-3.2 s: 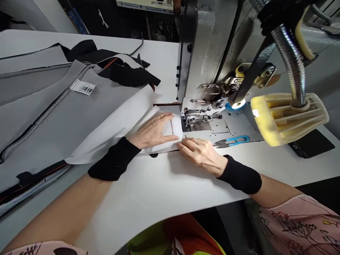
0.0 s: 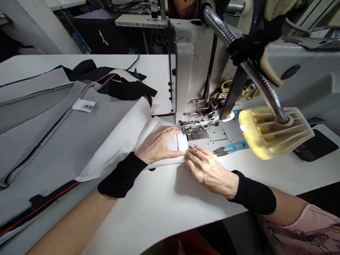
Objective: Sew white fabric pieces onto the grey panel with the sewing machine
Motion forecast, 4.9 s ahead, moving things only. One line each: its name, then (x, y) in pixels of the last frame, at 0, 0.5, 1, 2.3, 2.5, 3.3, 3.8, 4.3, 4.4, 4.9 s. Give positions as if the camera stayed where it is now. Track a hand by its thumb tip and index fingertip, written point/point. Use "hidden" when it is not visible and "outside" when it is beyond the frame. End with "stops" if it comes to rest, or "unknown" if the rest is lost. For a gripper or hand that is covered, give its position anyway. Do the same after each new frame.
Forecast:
white fabric piece: (132, 135) (133, 131) (133, 124) (133, 130) (134, 131) (131, 191) (132, 228) (139, 145) (138, 147) (141, 139)
left hand: (182, 152)/(181, 134) (181, 145)/(179, 130) (180, 135)/(179, 121) (177, 148)/(177, 138) (166, 149)/(179, 146) outside/(163, 236) outside (181, 145)/(178, 145) (178, 141)/(177, 140) (177, 149)/(184, 137)
right hand: (192, 163)/(191, 168) (190, 162)/(189, 165) (190, 150)/(189, 155) unknown

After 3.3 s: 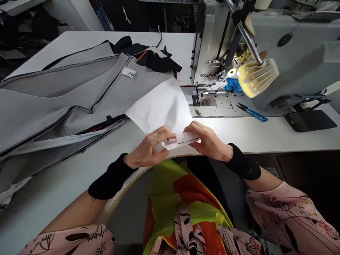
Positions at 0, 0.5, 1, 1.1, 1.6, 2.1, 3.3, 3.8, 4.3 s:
white fabric piece: (162, 112) (169, 110) (162, 101) (162, 100) (164, 96) (166, 92) (166, 90) (167, 90) (174, 90)
left hand: (173, 146)/(178, 141) (175, 136)/(182, 132) (191, 107)/(189, 108) (190, 104)/(189, 104) (188, 108)/(194, 101) (191, 105)/(194, 102) (191, 101)/(194, 101) (190, 102)/(193, 103) (195, 113)/(201, 116)
right hand: (186, 139)/(184, 136) (199, 140)/(194, 126) (199, 122)/(194, 124) (198, 117)/(194, 115) (197, 111)/(197, 111) (199, 109)/(198, 110) (197, 107)/(196, 105) (198, 107)/(196, 109) (198, 108)/(200, 113)

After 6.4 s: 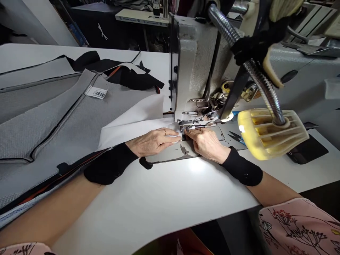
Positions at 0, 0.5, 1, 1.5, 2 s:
white fabric piece: (138, 124) (139, 123) (136, 122) (135, 118) (134, 129)
blue thread snips: (238, 138) (238, 138) (238, 138) (236, 143) (185, 141)
left hand: (173, 142)/(182, 140) (173, 144)/(182, 141) (165, 133)/(178, 132) (164, 111)/(163, 112) (162, 138)/(158, 132)

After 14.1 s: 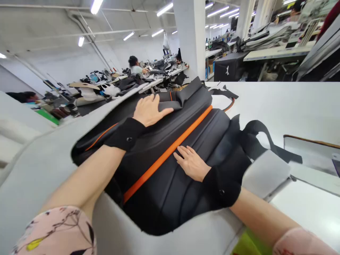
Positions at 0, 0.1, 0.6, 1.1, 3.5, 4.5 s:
grey and black seat cover panel: (162, 163) (163, 159) (160, 156) (162, 153) outside (162, 236)
left hand: (168, 109)/(157, 96) (173, 110)/(162, 103) (156, 89)/(159, 101) (156, 88)/(161, 100) outside/(139, 216) unknown

